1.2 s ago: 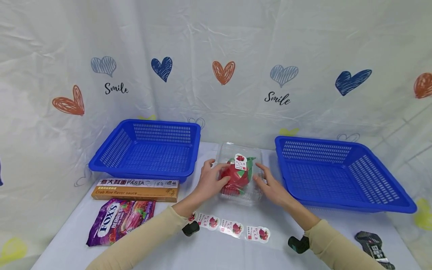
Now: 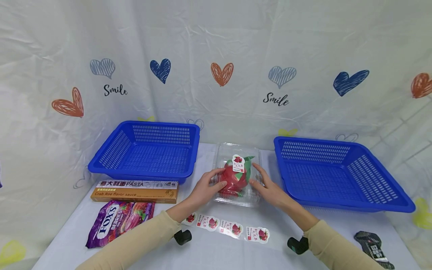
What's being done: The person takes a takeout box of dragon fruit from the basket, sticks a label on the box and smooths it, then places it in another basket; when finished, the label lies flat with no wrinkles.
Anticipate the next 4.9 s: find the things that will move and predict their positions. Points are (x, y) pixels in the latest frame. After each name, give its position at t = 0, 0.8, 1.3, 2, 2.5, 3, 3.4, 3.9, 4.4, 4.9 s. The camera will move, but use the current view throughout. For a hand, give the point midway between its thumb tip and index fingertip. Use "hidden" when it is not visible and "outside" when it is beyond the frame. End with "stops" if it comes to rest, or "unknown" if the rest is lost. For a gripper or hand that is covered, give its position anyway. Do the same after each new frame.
clear plastic takeout box of dragon fruit: (237, 176) (237, 174) (241, 165) (261, 155) (295, 148) (313, 140) (316, 143) (330, 151) (331, 157) (332, 162)
left hand: (231, 176) (231, 176) (234, 169) (250, 159) (261, 158) (286, 173) (296, 175) stops
right hand: (258, 172) (258, 170) (263, 162) (288, 150) (327, 144) (349, 137) (354, 140) (364, 148) (363, 153) (362, 156)

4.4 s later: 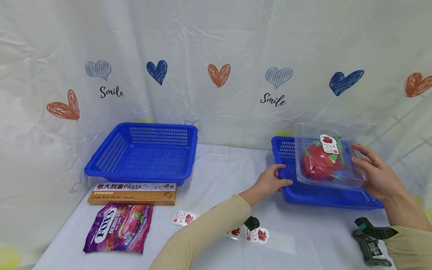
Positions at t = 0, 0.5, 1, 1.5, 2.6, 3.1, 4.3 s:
clear plastic takeout box of dragon fruit: (328, 157) (329, 161) (329, 166) (328, 168) (324, 171) (320, 173) (319, 173)
right hand: (359, 152) (358, 155) (358, 159) (356, 160) (347, 165) (346, 170) (346, 171)

